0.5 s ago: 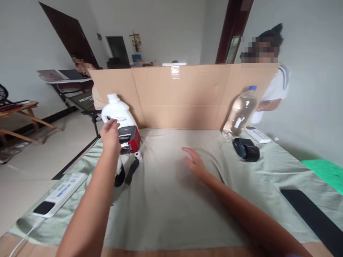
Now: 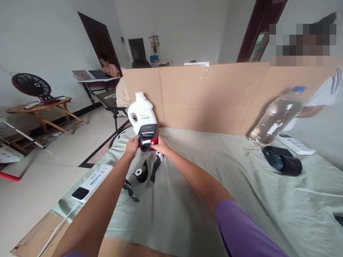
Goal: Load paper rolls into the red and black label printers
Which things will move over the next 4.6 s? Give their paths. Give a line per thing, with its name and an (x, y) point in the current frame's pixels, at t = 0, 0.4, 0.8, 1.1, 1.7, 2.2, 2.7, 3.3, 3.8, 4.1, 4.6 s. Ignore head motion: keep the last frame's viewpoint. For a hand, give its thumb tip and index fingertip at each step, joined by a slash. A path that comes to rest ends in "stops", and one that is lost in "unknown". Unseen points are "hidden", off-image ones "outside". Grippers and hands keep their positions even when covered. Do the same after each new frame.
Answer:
red label printer with black lid: (148, 136) (163, 128) (212, 158) (213, 161) (213, 161) (215, 160) (211, 160) (211, 159) (211, 155) (211, 156) (208, 153)
black paper roll with long crinkled tail: hidden hidden hidden hidden hidden hidden (210, 150) (193, 134) (148, 139) (146, 141) (147, 144)
right hand: (149, 146)/(153, 133) (164, 138)/(173, 120) (215, 170)/(224, 151) (216, 174)/(227, 155) (218, 177)/(229, 156) (229, 167)/(228, 151) (210, 156)/(206, 156) (190, 130)/(189, 127) (147, 140)/(148, 136) (145, 145)/(145, 140) (158, 161)/(157, 156)

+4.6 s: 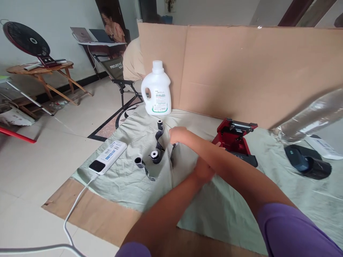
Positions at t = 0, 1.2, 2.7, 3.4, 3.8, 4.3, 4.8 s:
red label printer with black lid: (235, 144) (265, 145) (265, 145) (265, 145) (265, 145) (254, 153) (248, 153)
black paper roll with white core: (174, 138) (231, 146) (230, 142) (234, 143) (235, 145) (240, 146) hidden
left hand: (222, 158)/(225, 148) (232, 153)/(231, 134) (224, 149)/(217, 136) (242, 174)/(238, 159) (244, 171)/(245, 163) (237, 173)/(246, 169) (235, 171)/(240, 167)
right hand: (173, 145)/(171, 139) (228, 146)/(225, 139) (232, 149)/(235, 145) (239, 145)/(229, 140) (236, 148)/(229, 145) (259, 127)/(250, 129) (249, 151)/(249, 135)

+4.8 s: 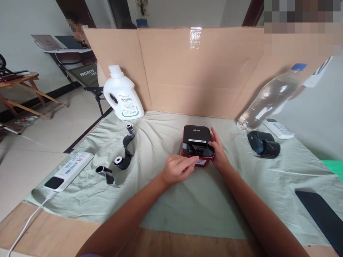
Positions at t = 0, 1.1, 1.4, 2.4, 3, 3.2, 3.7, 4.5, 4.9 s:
black paper roll with long crinkled tail: (130, 129) (140, 124) (141, 136) (139, 144) stops
left hand: (192, 163)/(198, 159) (134, 126)/(133, 117) (141, 141)/(136, 131) (142, 144)/(143, 141) (189, 142)/(190, 133) (188, 142)/(189, 133) (188, 143)/(188, 132) (188, 144)/(187, 133) (186, 143)/(187, 138)
right hand: (208, 142)/(210, 127) (208, 142)/(208, 129) (208, 142)/(207, 130) (209, 142)/(208, 129) (209, 142)/(207, 130) (212, 141)/(207, 130) (210, 142)/(209, 129) (210, 143)/(206, 130) (212, 152)/(210, 140)

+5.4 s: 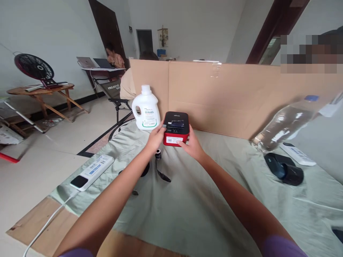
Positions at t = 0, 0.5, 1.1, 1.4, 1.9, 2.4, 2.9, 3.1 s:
small black label printer: (284, 168) (284, 168) (284, 168) (284, 168) (270, 164) (207, 162) (209, 166) (210, 166)
red label printer with black lid: (176, 129) (152, 134) stops
left hand: (165, 129)/(167, 122) (143, 133)/(143, 127) (188, 166)/(194, 158) (212, 217)/(221, 200) (213, 217)/(219, 199) (212, 220)/(218, 202) stops
right hand: (177, 141)/(186, 122) (153, 141)/(157, 128) (222, 164)/(220, 158) (303, 172)/(322, 169) (259, 161)/(284, 156) (199, 164)/(215, 148) (220, 160)/(220, 157) (224, 164)/(223, 159)

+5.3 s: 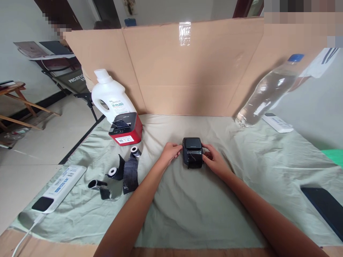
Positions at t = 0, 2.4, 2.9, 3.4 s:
left hand: (183, 148)/(181, 151) (180, 153)/(183, 139) stops

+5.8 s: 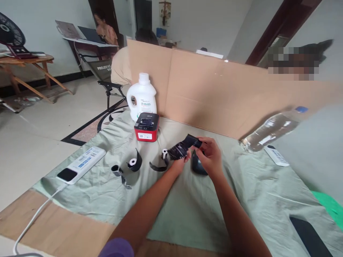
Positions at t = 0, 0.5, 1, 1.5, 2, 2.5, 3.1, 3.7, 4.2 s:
small black label printer: (198, 164) (198, 164) (198, 164) (198, 164) (198, 164) (204, 160) (202, 164) (213, 165) (278, 168)
black paper roll with long crinkled tail: (192, 141) (210, 142) (207, 153) (204, 153) (203, 155) (206, 157) hidden hidden hidden
right hand: (196, 148)/(198, 141) (215, 149)/(216, 142) (212, 158)/(211, 152) (210, 156)/(207, 150) (207, 156)/(206, 151) (209, 148)/(210, 140) (205, 158)/(202, 150) (221, 155)/(213, 156) (295, 162)/(275, 160)

